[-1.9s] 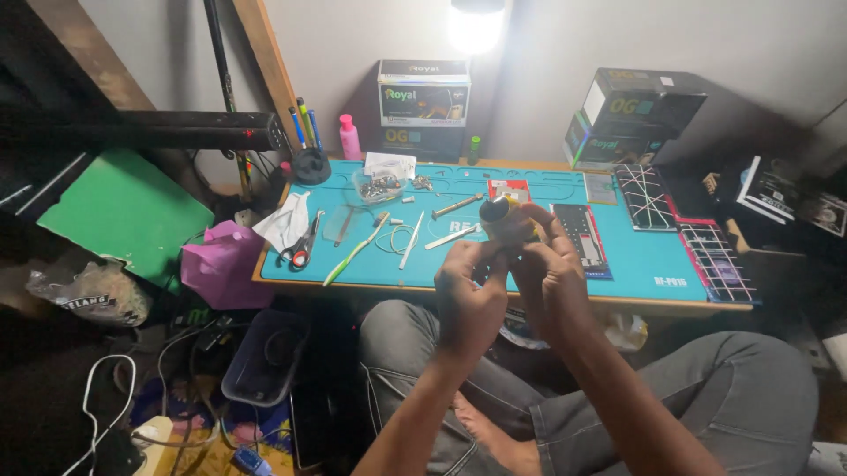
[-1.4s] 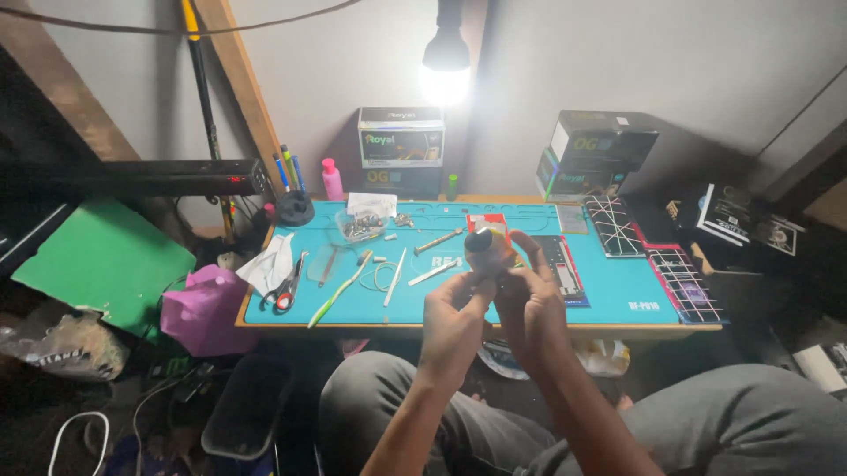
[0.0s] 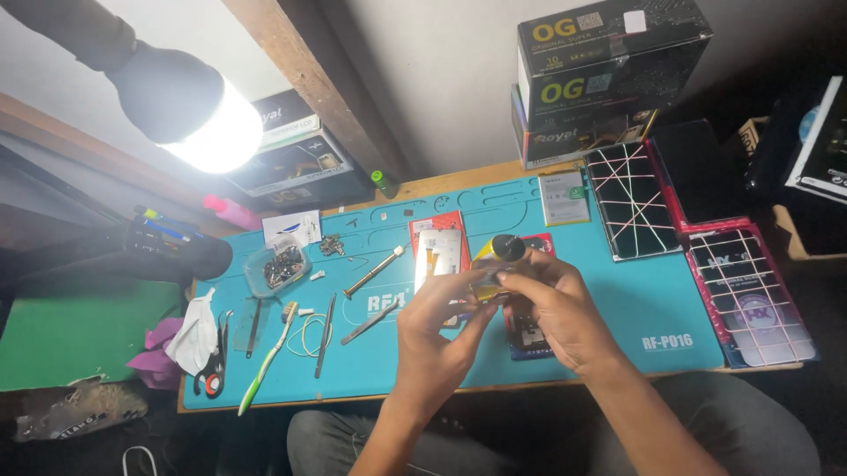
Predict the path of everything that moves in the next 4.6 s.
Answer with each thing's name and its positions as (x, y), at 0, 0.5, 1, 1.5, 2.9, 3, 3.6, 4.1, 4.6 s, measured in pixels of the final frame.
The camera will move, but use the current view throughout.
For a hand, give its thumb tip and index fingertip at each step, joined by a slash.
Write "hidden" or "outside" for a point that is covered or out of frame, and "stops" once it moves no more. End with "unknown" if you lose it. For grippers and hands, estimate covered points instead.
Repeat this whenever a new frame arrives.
yellow glue tube with black nozzle: (495, 264) (486, 276) (487, 277) (473, 279) (481, 290) (483, 292) (480, 301) (443, 309) (423, 328)
black phone mid-frame: (528, 321) (528, 321) (528, 321) (528, 321) (528, 321) (528, 321) (528, 321) (528, 321) (530, 298)
left hand: (495, 311)/(486, 274) (486, 316)/(480, 299) (478, 317)/(470, 293) (473, 319)/(467, 299) (478, 305)/(477, 295) (475, 307)/(477, 300) (476, 319)/(474, 306) (441, 317)/(452, 302) (415, 337)/(429, 320)
right hand: (507, 280)/(500, 264) (500, 289)/(494, 269) (495, 314)/(490, 271) (493, 316)/(485, 281) (488, 314)/(488, 294) (485, 313)/(485, 294) (491, 310)/(488, 307) (513, 283)/(531, 272) (519, 298)/(551, 243)

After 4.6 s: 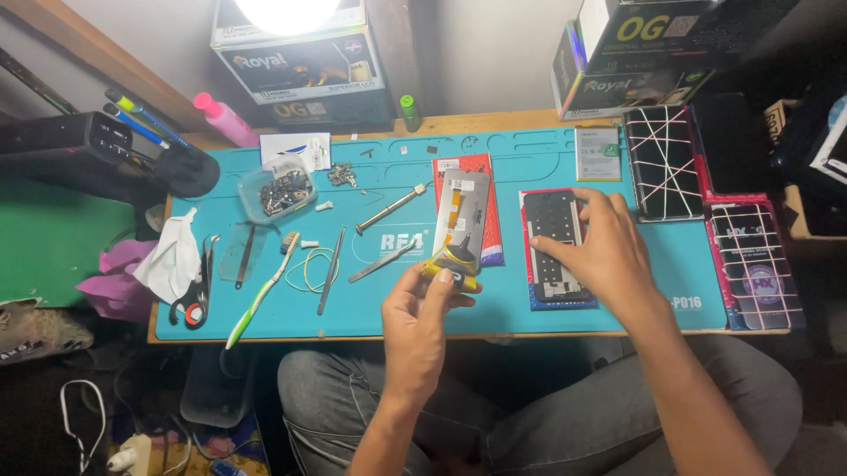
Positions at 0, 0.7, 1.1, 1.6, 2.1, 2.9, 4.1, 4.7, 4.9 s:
yellow glue tube with black nozzle: (454, 267) (518, 228) (536, 207) (539, 206) (539, 205) (537, 207) (529, 208) stops
black phone mid-frame: (556, 246) (573, 252) (570, 251) (570, 252) (571, 252) (571, 254) (569, 255) (564, 254) (562, 251)
left hand: (447, 276)/(458, 260) (534, 237)/(523, 230) (546, 216)/(533, 209) (547, 215)/(536, 209) (546, 214)/(534, 207) (544, 215)/(532, 212) (536, 217)/(526, 217) stops
right hand: (540, 246)/(578, 193) (583, 233)/(591, 207) (586, 232)/(584, 208) (588, 233)/(585, 209) (589, 233)/(585, 209) (588, 235)/(583, 210) (588, 234)/(581, 209) (581, 240)/(577, 208) (582, 247)/(575, 205)

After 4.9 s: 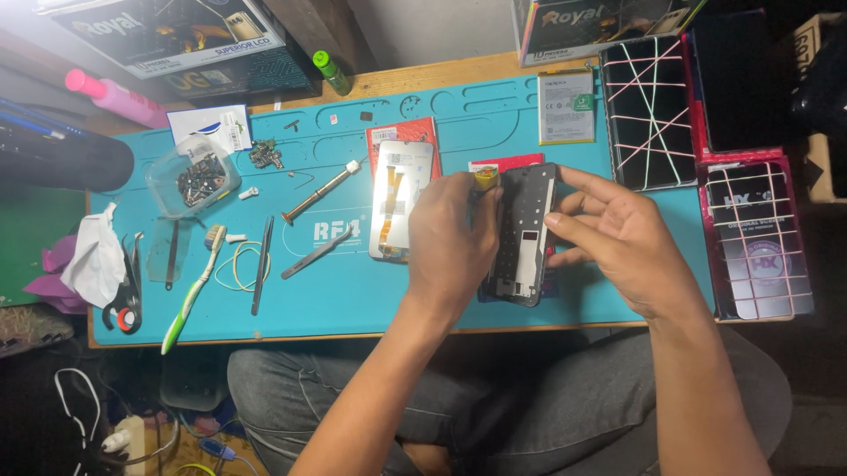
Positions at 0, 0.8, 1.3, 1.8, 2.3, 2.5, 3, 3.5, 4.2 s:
yellow glue tube with black nozzle: (486, 178) (486, 186) (484, 194) (480, 207) (478, 221) (476, 227) (475, 237) (471, 246) (465, 261)
left hand: (491, 196)/(484, 196) (493, 201)/(484, 203) (492, 208)/(483, 213) (487, 221)/(479, 225) (485, 234)/(474, 247) (483, 238)/(474, 250) (481, 248)/(470, 262) (480, 257)/(464, 273) (471, 274)/(457, 285)

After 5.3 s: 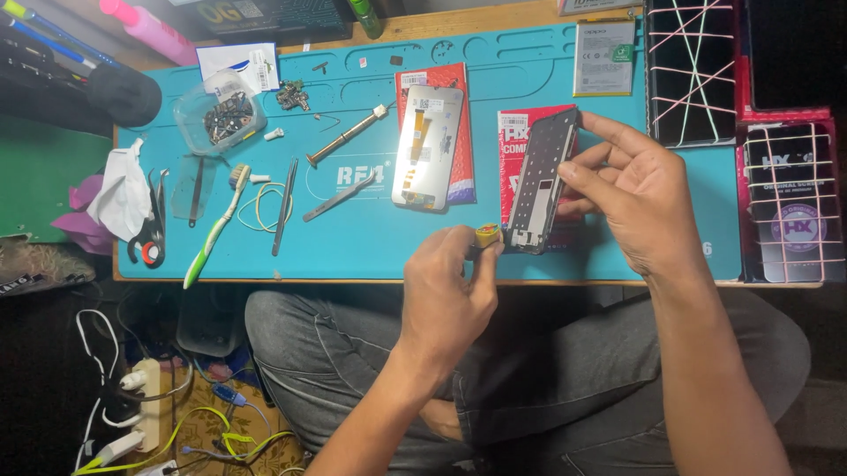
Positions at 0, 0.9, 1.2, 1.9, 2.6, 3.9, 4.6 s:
yellow glue tube with black nozzle: (486, 237) (461, 233) (461, 201) (473, 168) (507, 131) (507, 131) (503, 139)
black phone mid-frame: (543, 181) (559, 175) (594, 142) (602, 133) (604, 129) (600, 131) (595, 136)
left hand: (490, 249)/(480, 258) (474, 244)/(469, 232) (475, 214)/(475, 205) (488, 176)/(487, 168) (518, 141)/(504, 152) (515, 140)/(502, 155) (513, 147)/(499, 166)
right hand: (566, 171)/(576, 115) (596, 163)/(585, 126) (638, 150)/(629, 100) (616, 187)/(695, 50) (605, 185)/(654, 63) (598, 187)/(650, 65) (590, 191)/(644, 68)

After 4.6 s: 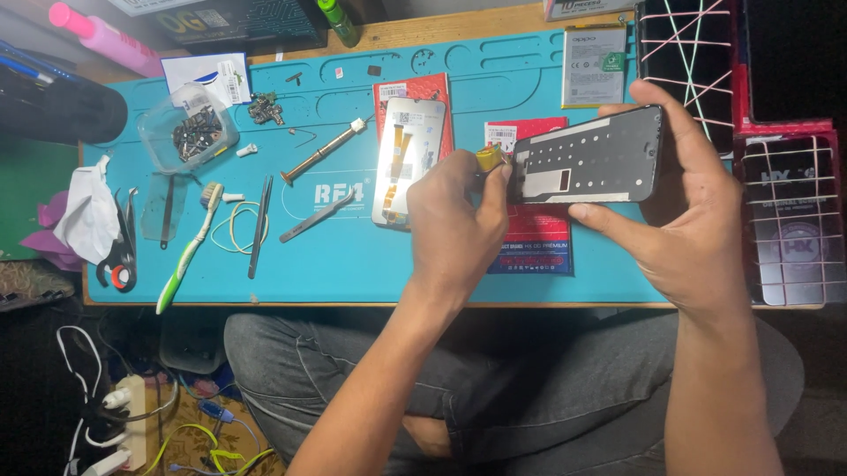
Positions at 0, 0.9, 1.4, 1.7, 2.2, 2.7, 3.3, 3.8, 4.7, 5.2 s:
yellow glue tube with black nozzle: (488, 160) (487, 169) (481, 168) (481, 167) (482, 167) (483, 168) (481, 168) (480, 172) (480, 182) (480, 184)
left hand: (499, 169)/(485, 189) (494, 178)/(480, 201) (490, 177)/(480, 191) (492, 179)/(480, 187) (491, 177)/(479, 192) (491, 179)/(479, 194) (492, 180)/(479, 195) (493, 182)/(480, 194) (490, 191)/(479, 208) (491, 193)/(481, 207)
right hand: (582, 216)/(638, 88) (570, 222)/(622, 97) (572, 219)/(626, 93) stops

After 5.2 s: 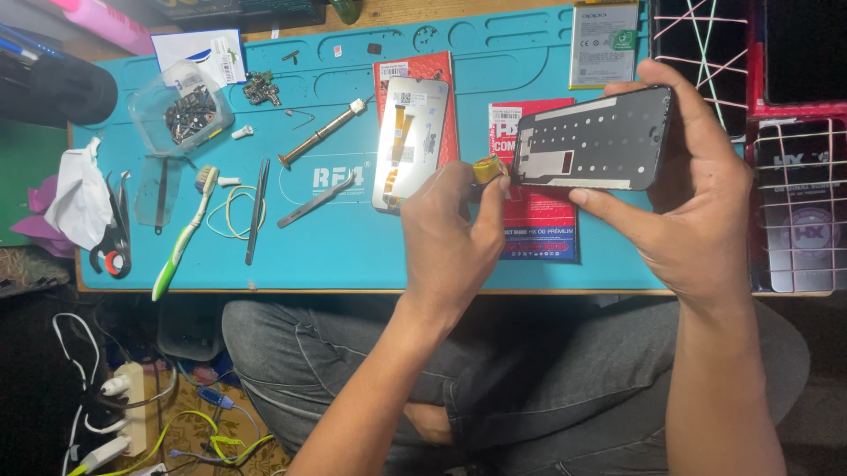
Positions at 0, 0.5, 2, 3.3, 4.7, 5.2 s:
yellow glue tube with black nozzle: (486, 171) (486, 175) (486, 187) (444, 192) (518, 103) (520, 103)
black phone mid-frame: (592, 140) (592, 140) (592, 141) (583, 155) (565, 169) (561, 171)
left hand: (497, 180)/(486, 194) (497, 185)/(486, 195) (499, 196)/(484, 213) (456, 201)/(460, 192) (531, 117)/(508, 130) (529, 118)/(514, 136)
right hand: (581, 199)/(644, 71) (582, 200)/(647, 70) (583, 201)/(643, 77) (640, 158)/(610, 108) (608, 164)/(595, 123) (604, 166)/(593, 123)

